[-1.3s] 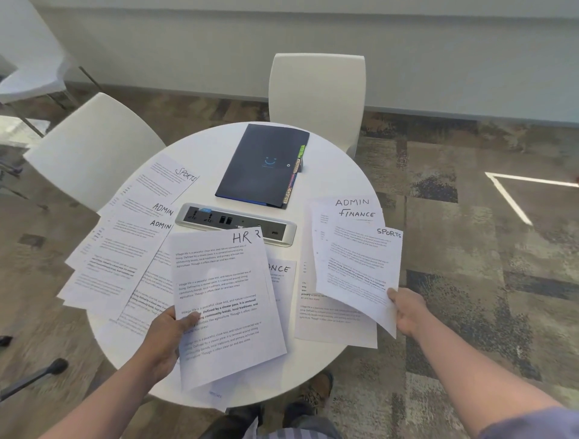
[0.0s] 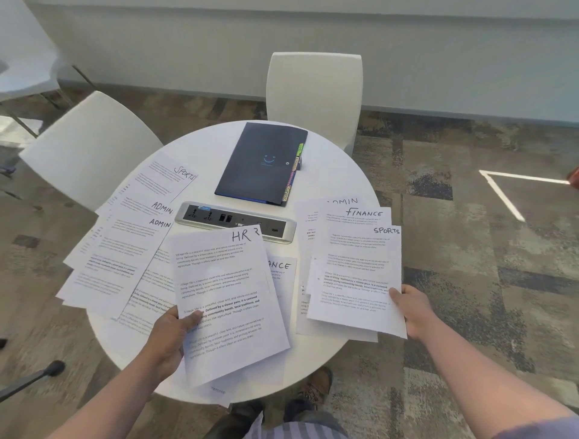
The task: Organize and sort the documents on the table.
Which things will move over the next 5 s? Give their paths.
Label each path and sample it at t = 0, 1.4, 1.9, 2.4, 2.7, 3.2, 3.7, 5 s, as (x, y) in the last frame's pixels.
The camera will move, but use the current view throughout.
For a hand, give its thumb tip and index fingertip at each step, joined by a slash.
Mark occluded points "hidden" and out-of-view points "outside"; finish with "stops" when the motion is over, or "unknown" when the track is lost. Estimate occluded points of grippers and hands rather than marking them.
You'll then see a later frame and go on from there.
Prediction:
stack of HR sheets: (228, 301) (234, 303) (240, 299) (223, 304) (225, 302) (225, 301) (211, 292) (242, 232)
single HR sheet: (330, 329) (330, 329) (330, 329) (330, 329) (335, 324) (324, 317) (287, 367) (233, 297)
bunch of Sports, Finance and Admin sheets: (356, 269) (407, 245) (374, 254) (344, 256) (336, 257) stops
left hand: (201, 316)/(204, 306) (206, 316)/(211, 305) (211, 311)/(215, 301) (194, 320)/(199, 309) (195, 320)/(200, 308) (194, 314)/(201, 304) (182, 304)/(190, 294) (203, 252)/(220, 237)
right hand: (390, 293)/(387, 292) (423, 281)/(418, 278) (404, 279)/(399, 277) (379, 272)/(379, 268) (361, 318)/(384, 302) (367, 304)/(377, 290) (375, 354)/(369, 356) (369, 320)/(354, 310)

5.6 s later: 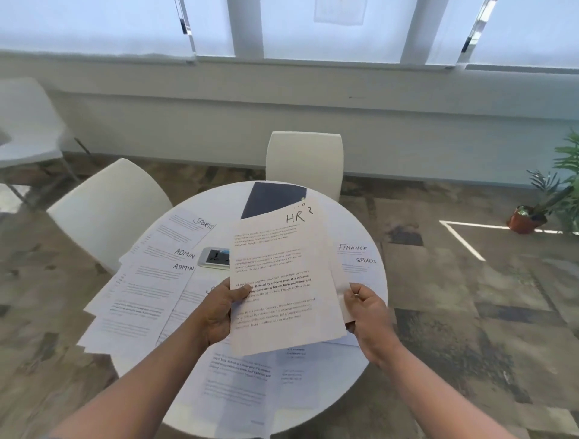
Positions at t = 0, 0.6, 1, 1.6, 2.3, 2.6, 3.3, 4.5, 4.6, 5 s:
stack of HR sheets: (282, 279) (227, 292) (176, 275) (165, 263) (208, 275) (225, 272) (226, 266) (220, 281) (217, 280) (203, 283)
single HR sheet: (337, 276) (279, 283) (242, 274) (200, 264) hidden hidden hidden hidden hidden hidden
left hand: (250, 292)/(255, 280) (192, 297)/(201, 286) (144, 278)/(149, 270) (164, 270)/(177, 262) (180, 266)/(184, 260) (187, 262)/(189, 254) (178, 275)/(182, 267) (163, 293)/(164, 286) (159, 291)/(161, 285) (145, 284)/(152, 275)
right hand: (347, 292)/(336, 288) (275, 285)/(264, 285) (285, 278)/(276, 276) (236, 278)/(238, 270) (239, 274)/(238, 269) (264, 271)/(258, 266) (273, 253)/(272, 239) (268, 259)/(266, 257) (268, 257)/(266, 256) (259, 262)/(255, 262)

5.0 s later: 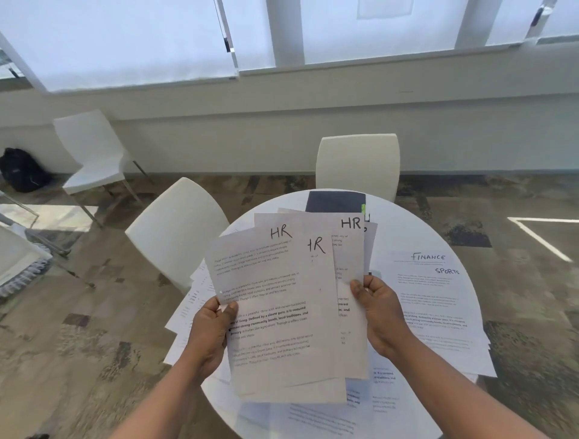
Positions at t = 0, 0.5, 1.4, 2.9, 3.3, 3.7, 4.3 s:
stack of HR sheets: (294, 306) (259, 297) (258, 305) (299, 301) (302, 307) (287, 315) (274, 301)
left hand: (236, 306)/(241, 297) (208, 289)/(216, 281) (222, 298)/(227, 279) (262, 311)/(266, 299) (264, 312)/(262, 301) (254, 306)/(253, 286) (250, 308)/(260, 296)
right hand: (352, 283)/(347, 283) (321, 284)/(317, 284) (308, 297)/(307, 294) (353, 288)/(348, 291) (342, 281)/(344, 263) (308, 309)/(315, 272) (300, 320)/(297, 301)

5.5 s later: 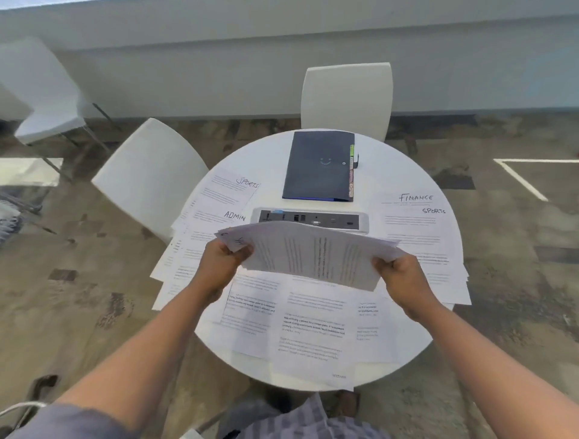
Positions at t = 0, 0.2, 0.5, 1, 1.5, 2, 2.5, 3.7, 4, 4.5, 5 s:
stack of HR sheets: (309, 253) (311, 254) (306, 273) (302, 276) (297, 284) (300, 284) (297, 287) (297, 221) (277, 206) (264, 225) (271, 259)
left hand: (252, 250)/(253, 237) (250, 263)/(252, 251) (253, 289)/(257, 279) (254, 290)/(258, 277) (251, 302)/(254, 288) (249, 307)/(254, 297) (249, 305)/(254, 295) (259, 247)/(264, 241) (238, 229)/(242, 217) (221, 224)/(231, 218) (234, 262)/(244, 254)
right hand: (376, 261)/(366, 251) (368, 268)/(364, 260) (358, 285)/(351, 275) (355, 291)/(347, 281) (350, 298)/(342, 286) (349, 301)/(344, 286) (349, 310)/(341, 298) (328, 268)/(328, 258) (301, 262)/(310, 244) (290, 247)/(288, 234) (300, 279)/(292, 267)

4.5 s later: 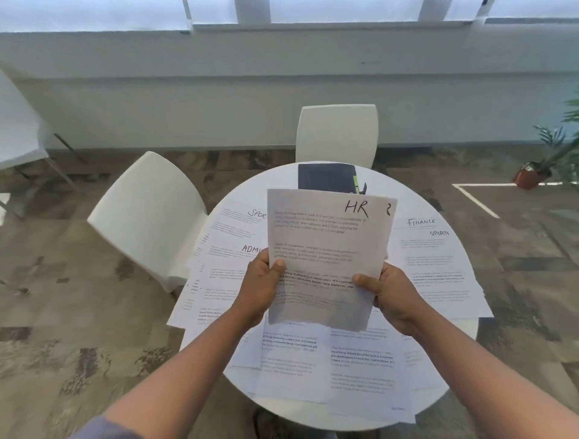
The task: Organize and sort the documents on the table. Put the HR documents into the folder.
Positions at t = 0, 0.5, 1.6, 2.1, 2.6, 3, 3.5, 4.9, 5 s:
stack of HR sheets: (326, 258) (326, 292) (339, 272) (386, 269) (385, 264) (383, 263) (392, 232) (405, 208) (405, 208)
left hand: (281, 260)/(290, 253) (285, 298)/(297, 289) (295, 271)/(304, 268) (345, 272)/(351, 264) (346, 266)/(352, 258) (347, 269)/(351, 269) (362, 262)/(360, 264) (362, 219)/(340, 206) (362, 218)/(340, 206)
right hand: (356, 279)/(349, 265) (357, 310)/(351, 299) (375, 282)/(366, 278) (424, 271)/(412, 268) (424, 275)/(412, 271) (419, 276)/(409, 274) (421, 241)/(414, 239) (428, 216)/(422, 215) (428, 216)/(422, 215)

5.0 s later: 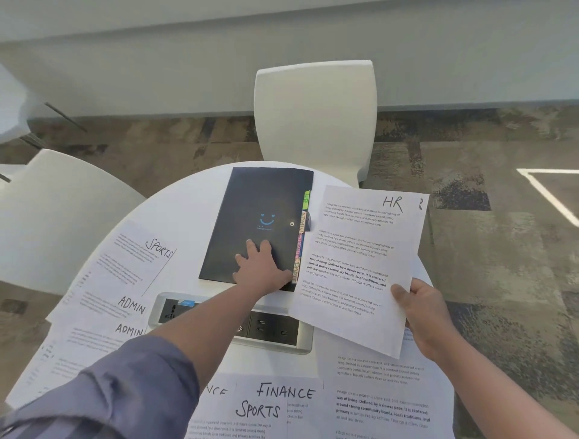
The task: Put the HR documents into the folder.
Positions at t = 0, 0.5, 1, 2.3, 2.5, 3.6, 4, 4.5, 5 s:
stack of HR sheets: (360, 264) (364, 270) (364, 275) (198, 394) (205, 427) outside outside outside outside
dark blue expanding folder: (259, 226) (259, 226) (256, 228) (126, 385) (135, 423) outside outside outside outside
left hand: (289, 272)/(266, 245) (299, 276)/(269, 242) (289, 264)/(277, 243) outside/(97, 371) outside/(113, 408) outside/(150, 423) outside/(142, 423) outside/(119, 426) outside/(102, 432)
right hand: (395, 288)/(386, 282) (400, 293)/(391, 287) (401, 297)/(392, 291) outside outside outside outside outside (99, 421)/(120, 419)

